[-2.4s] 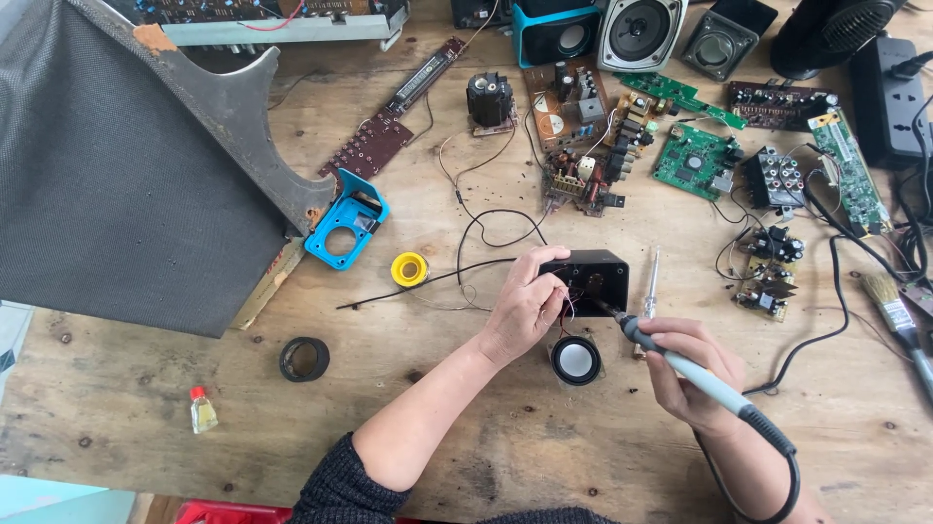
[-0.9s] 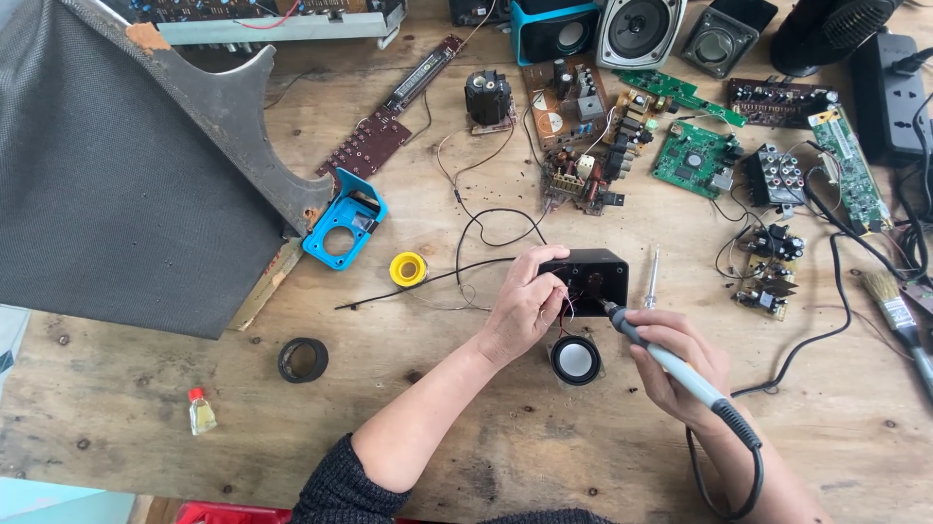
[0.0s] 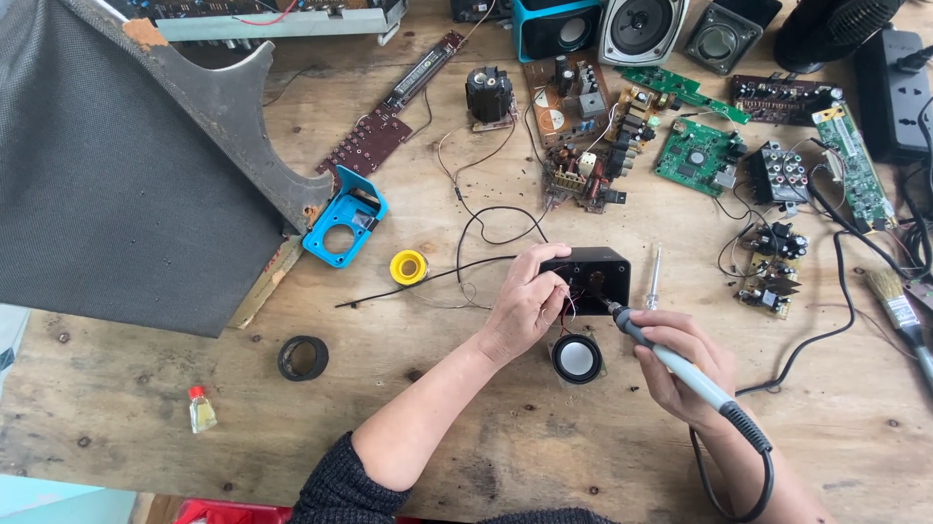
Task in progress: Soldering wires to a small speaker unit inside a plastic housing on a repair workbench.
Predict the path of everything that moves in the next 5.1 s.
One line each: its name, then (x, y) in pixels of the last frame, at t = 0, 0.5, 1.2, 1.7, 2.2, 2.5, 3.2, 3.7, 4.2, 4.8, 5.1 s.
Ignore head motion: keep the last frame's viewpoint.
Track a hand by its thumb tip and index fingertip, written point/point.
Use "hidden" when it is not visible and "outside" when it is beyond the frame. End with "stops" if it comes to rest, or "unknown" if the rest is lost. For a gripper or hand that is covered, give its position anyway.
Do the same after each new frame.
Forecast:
grey soldering iron: (679, 365) (707, 370) (702, 362) (702, 361) (710, 359) (710, 360) (710, 357) (705, 355) (709, 365) (696, 364) (695, 365)
right hand: (628, 342)/(637, 333) (664, 351)/(672, 339) (661, 343)/(670, 331) (662, 341)/(670, 329) (668, 340)/(677, 328) (669, 340)/(679, 330) (668, 339)/(676, 327) (653, 336)/(670, 325) (664, 340)/(675, 333) (653, 344)/(664, 334) (651, 346)/(664, 333)

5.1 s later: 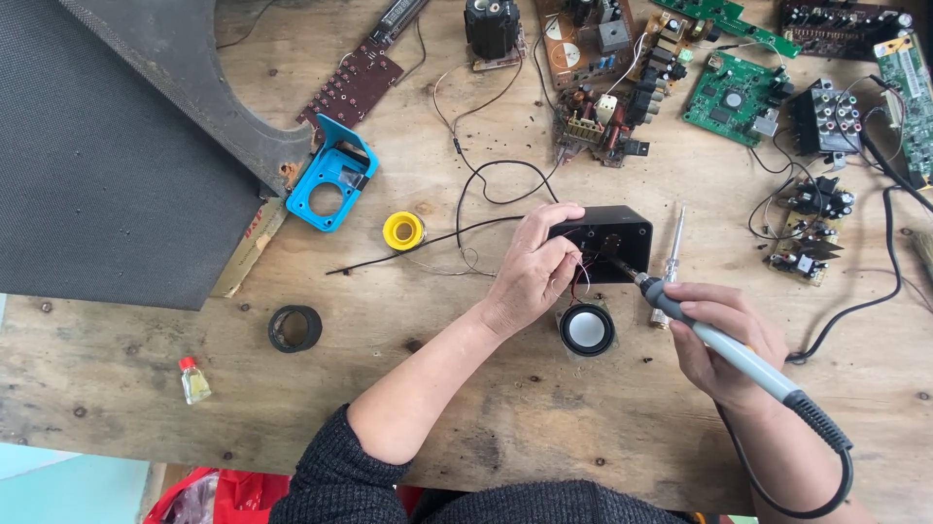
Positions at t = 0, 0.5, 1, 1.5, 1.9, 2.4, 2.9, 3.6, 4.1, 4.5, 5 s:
grey soldering iron: (723, 345) (724, 348) (712, 366) (709, 368) (709, 368) (723, 375) (717, 363) stops
right hand: (673, 323)/(689, 308) (675, 323)/(688, 312) (666, 341)/(679, 325) (664, 343)/(675, 327) (664, 343)/(675, 327) (676, 345)/(683, 333) (669, 337)/(682, 324) stops

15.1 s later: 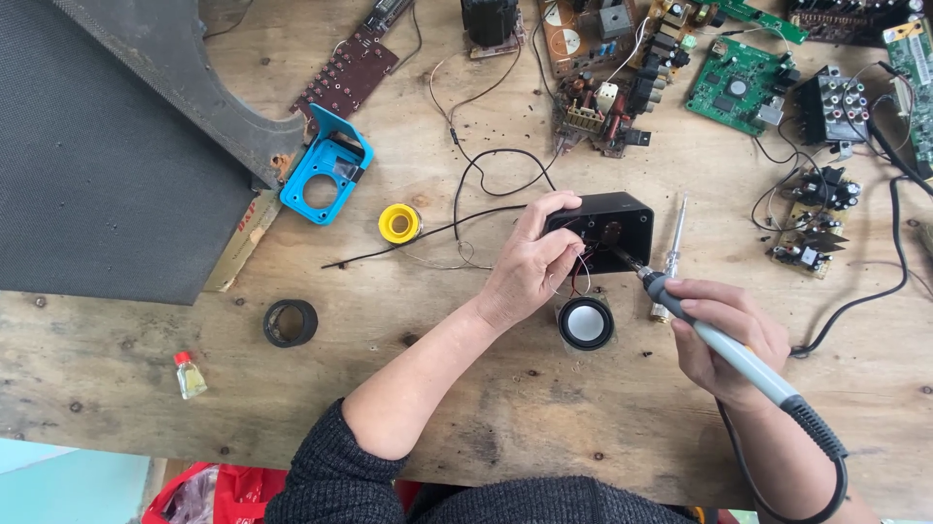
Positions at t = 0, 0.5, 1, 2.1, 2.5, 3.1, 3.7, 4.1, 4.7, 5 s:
right hand: (676, 320)/(689, 308) (679, 326)/(693, 311) (677, 318)/(689, 307) (676, 317)/(690, 308) (675, 319)/(687, 308) (669, 323)/(680, 309) (674, 327)/(687, 313) (661, 318)/(669, 308) stops

